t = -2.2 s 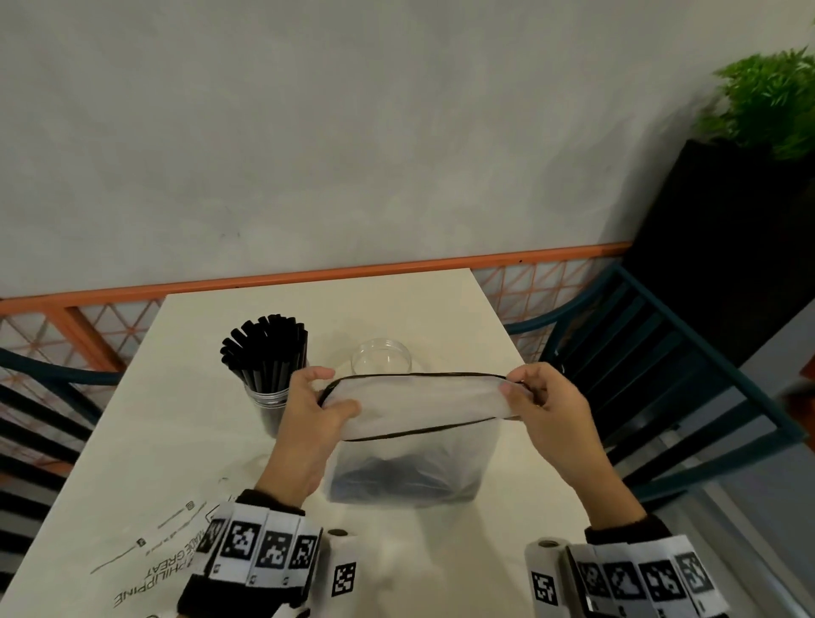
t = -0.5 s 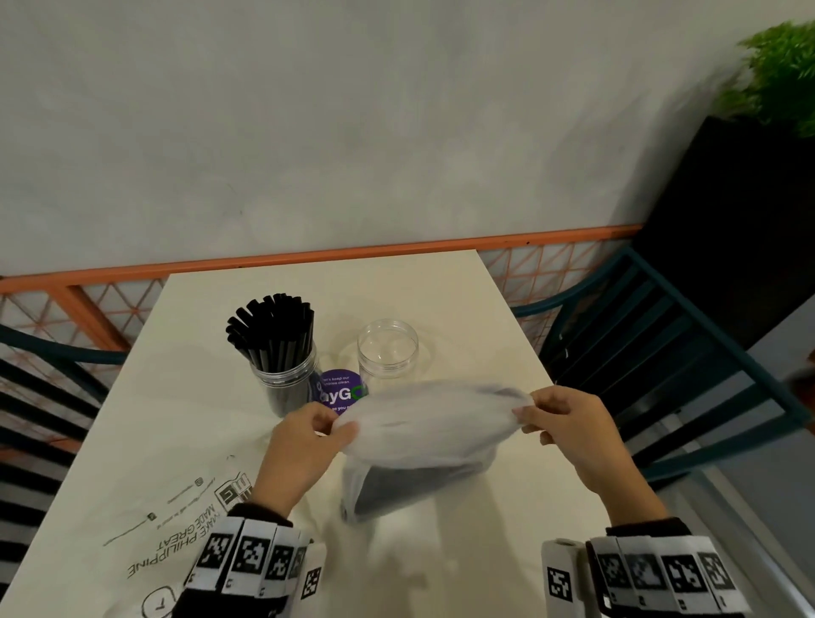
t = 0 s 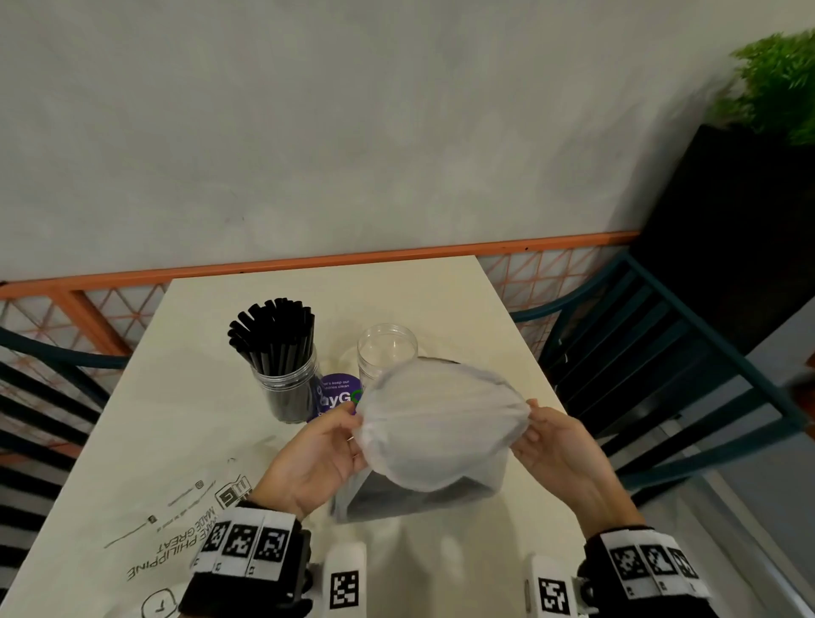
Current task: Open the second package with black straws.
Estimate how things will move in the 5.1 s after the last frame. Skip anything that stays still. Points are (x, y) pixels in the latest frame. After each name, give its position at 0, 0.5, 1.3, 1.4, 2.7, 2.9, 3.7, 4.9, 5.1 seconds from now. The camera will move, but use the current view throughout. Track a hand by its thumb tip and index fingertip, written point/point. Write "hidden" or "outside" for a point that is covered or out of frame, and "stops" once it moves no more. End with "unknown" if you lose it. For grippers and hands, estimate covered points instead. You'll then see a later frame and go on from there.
frosted plastic zip bag: (433, 437) (433, 436) (441, 437) (435, 445) (456, 468) (442, 467) (445, 474) (434, 496) (437, 494)
bundle of thin black straws: (414, 494) (446, 459) (439, 457) (420, 488) (443, 504) (445, 476) (445, 506) (431, 519) (431, 518)
left hand: (372, 424)/(377, 406) (396, 433)/(385, 405) (375, 414)/(393, 419) (369, 405)/(378, 408) (371, 444)/(381, 467) (366, 433)/(385, 445) (371, 469)/(360, 478) (378, 491)/(378, 487) (381, 480)/(383, 483)
right hand: (511, 406)/(526, 413) (482, 414)/(491, 416) (490, 414)/(493, 419) (506, 407)/(507, 411) (539, 456)/(503, 419) (512, 421)/(502, 437) (504, 439)/(495, 432) (508, 487)/(521, 477) (513, 468)/(526, 464)

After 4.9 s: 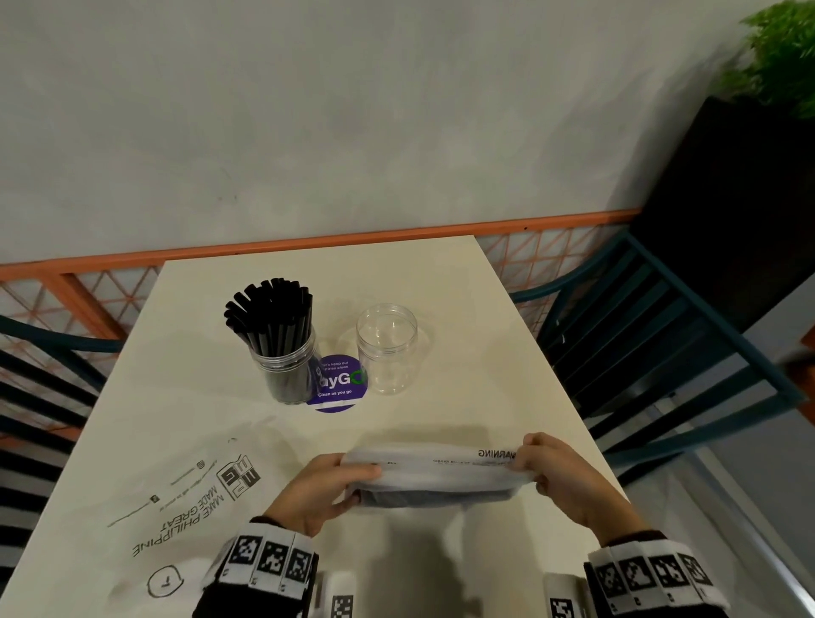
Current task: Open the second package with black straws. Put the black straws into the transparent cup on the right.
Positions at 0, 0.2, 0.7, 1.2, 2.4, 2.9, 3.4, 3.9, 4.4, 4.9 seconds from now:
frosted plastic zip bag: (436, 473) (438, 471) (428, 462) (438, 480) (434, 478) (421, 490) (429, 445) (451, 451) (452, 452) (446, 460)
bundle of thin black straws: (433, 494) (433, 494) (428, 456) (435, 505) (430, 469) (408, 458) (434, 442) (449, 459) stops
left hand: (380, 469)/(380, 464) (383, 458)/(385, 461) (366, 443)/(359, 455) (350, 445)/(377, 463) (363, 453)/(380, 437) (378, 450)/(387, 416) (400, 422)/(410, 402) (385, 420)/(383, 412) (382, 428)/(376, 427) (389, 426)/(382, 424)
right hand: (508, 463)/(521, 453) (514, 444)/(526, 441) (505, 444)/(501, 448) (521, 470)/(538, 465) (494, 452)/(497, 479) (411, 461)/(398, 442) (426, 442)/(431, 457) (459, 481)/(479, 506) (470, 436)/(462, 423) (451, 445)/(447, 424)

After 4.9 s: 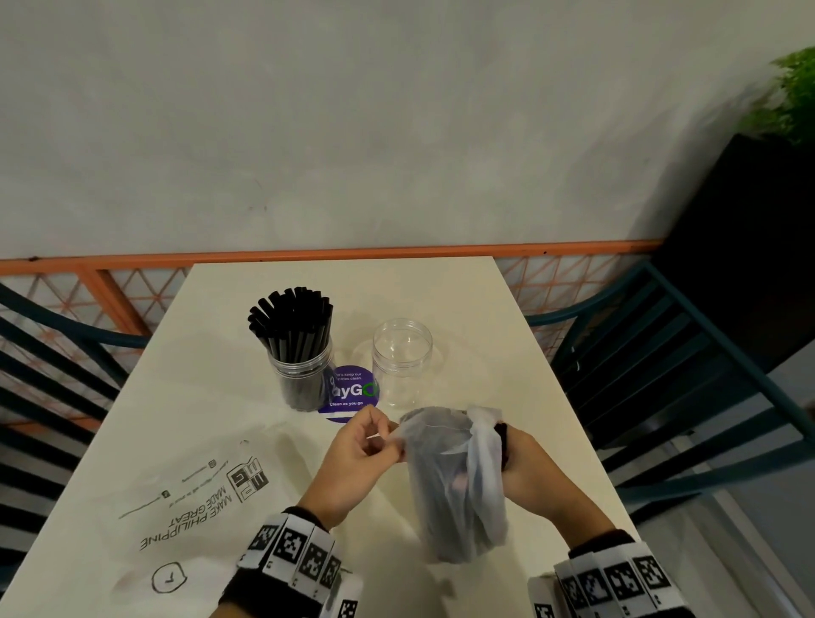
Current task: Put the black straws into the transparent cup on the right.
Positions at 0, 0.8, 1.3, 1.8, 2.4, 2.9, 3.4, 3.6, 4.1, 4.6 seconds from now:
frosted plastic zip bag: (455, 479) (463, 477) (468, 475) (467, 477) (464, 482) (448, 488) (442, 497) (443, 509) (428, 509) (416, 493)
bundle of thin black straws: (458, 482) (468, 477) (478, 471) (487, 460) (490, 451) (477, 451) (462, 453) (456, 454) (457, 464) (453, 465)
left hand: (400, 441)/(393, 437) (412, 443)/(415, 407) (422, 434)/(424, 439) (430, 439)/(433, 426) (443, 436)/(434, 440) (415, 431)/(425, 409) (410, 412)/(415, 414) (402, 416)/(406, 414) (418, 401)/(428, 413) (402, 408)/(418, 402)
right hand: (460, 465)/(457, 443) (472, 455)/(477, 452) (458, 470)/(463, 431) (460, 457)/(473, 420) (458, 466)/(469, 410) (452, 468)/(471, 415) (442, 484)/(456, 424) (440, 497)/(462, 412) (435, 516)/(445, 439) (440, 558)/(446, 449)

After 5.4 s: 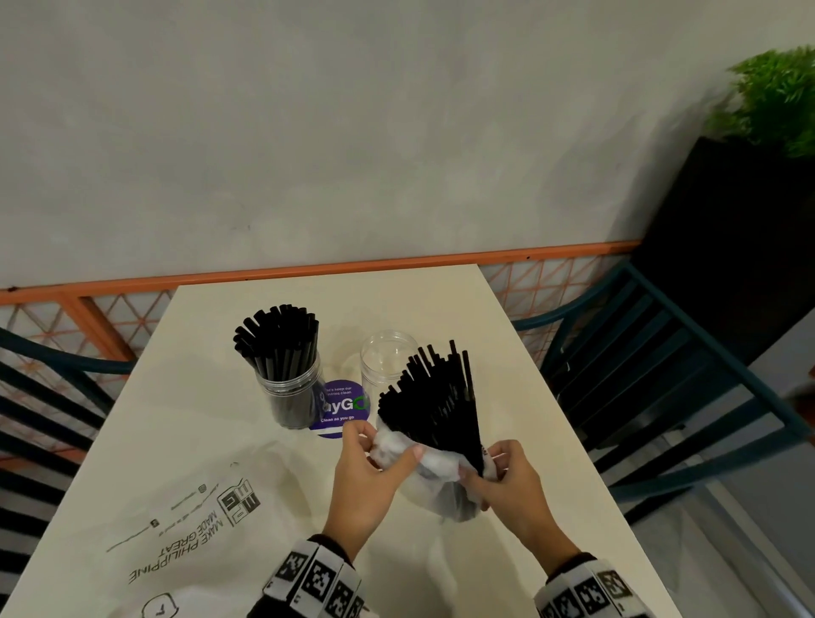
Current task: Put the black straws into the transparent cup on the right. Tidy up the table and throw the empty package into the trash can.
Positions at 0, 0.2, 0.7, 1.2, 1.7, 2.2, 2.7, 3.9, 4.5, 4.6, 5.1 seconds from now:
frosted plastic zip bag: (433, 474) (433, 473) (436, 476) (436, 485) (439, 494) (439, 488) (479, 377) (425, 264) (386, 264) (394, 240) (462, 221)
bundle of thin black straws: (433, 410) (430, 404) (435, 407) (434, 410) (454, 426) (432, 443) (439, 355) (407, 340) (395, 348) (400, 339) (400, 339)
left hand: (417, 448)/(382, 435) (430, 449)/(394, 447) (422, 468)/(425, 470) (480, 415)/(442, 318) (493, 425)/(475, 370) (439, 385)/(438, 384) (405, 319)/(410, 291) (407, 350)/(373, 328) (397, 354)/(368, 321) (395, 352)/(369, 318) (379, 348)/(363, 317)
right hand: (460, 473)/(485, 461) (451, 484)/(467, 455) (452, 478)/(456, 443) (459, 471)/(451, 443) (459, 481)/(451, 469) (458, 474)/(450, 468) (493, 363)/(492, 344) (422, 307)/(407, 308) (397, 311)/(386, 311) (405, 287)/(387, 286) (476, 256)/(462, 214)

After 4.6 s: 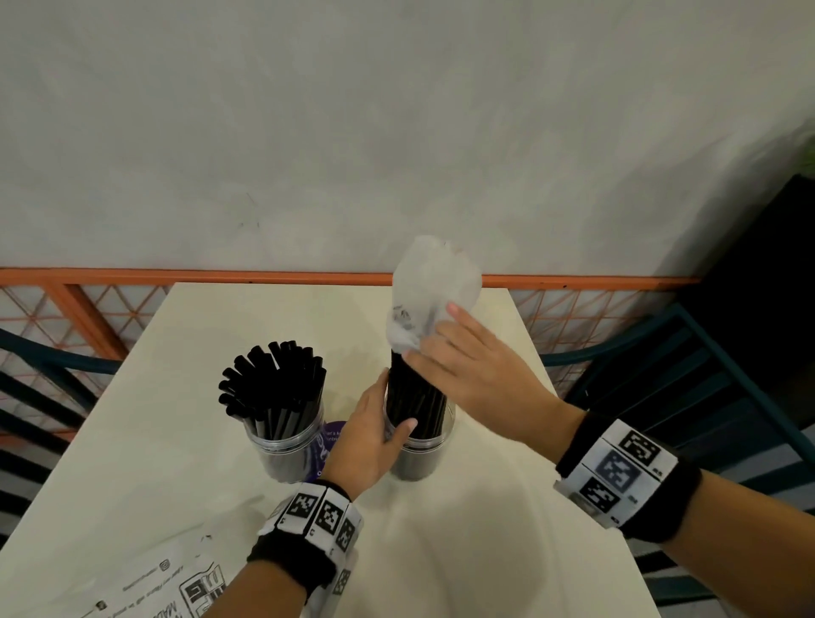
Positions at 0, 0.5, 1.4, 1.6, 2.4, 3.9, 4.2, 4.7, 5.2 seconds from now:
frosted plastic zip bag: (433, 288) (545, 292) outside outside outside outside outside outside hidden
left hand: (416, 417)/(387, 366) (400, 423)/(382, 375) outside outside outside outside outside (338, 555)/(339, 508) (442, 447)/(400, 374)
right hand: (442, 354)/(418, 345) (546, 333)/(536, 277) (410, 589)/(441, 589) (424, 607)/(449, 617) outside outside outside (468, 511)/(461, 501) (419, 442)/(434, 360)

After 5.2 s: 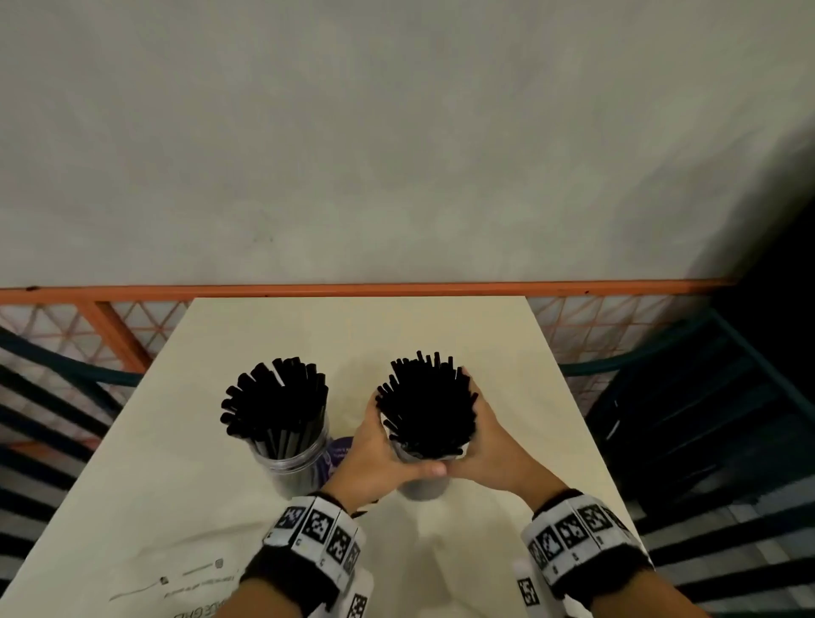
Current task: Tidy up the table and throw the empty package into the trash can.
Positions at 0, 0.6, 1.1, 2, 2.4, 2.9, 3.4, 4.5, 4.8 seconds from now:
bundle of thick black straws: (279, 410) (279, 410) (279, 410) (279, 410) (279, 410) (287, 393) (284, 396) (278, 415) (278, 415)
left hand: (447, 470)/(405, 391) (465, 432)/(428, 365) (462, 429)/(428, 367) (411, 499)/(372, 421) (247, 446)/(209, 417) (315, 429)/(273, 360) (306, 439)/(270, 360) (168, 455)/(177, 402) (35, 575)/(65, 514)
right hand: (422, 465)/(438, 378) (414, 439)/(442, 371) (404, 422)/(419, 368) (434, 520)/(473, 464) (318, 498)/(324, 480) (244, 430)/(298, 353) (250, 442)/(287, 362) (289, 556)/(292, 538) outside

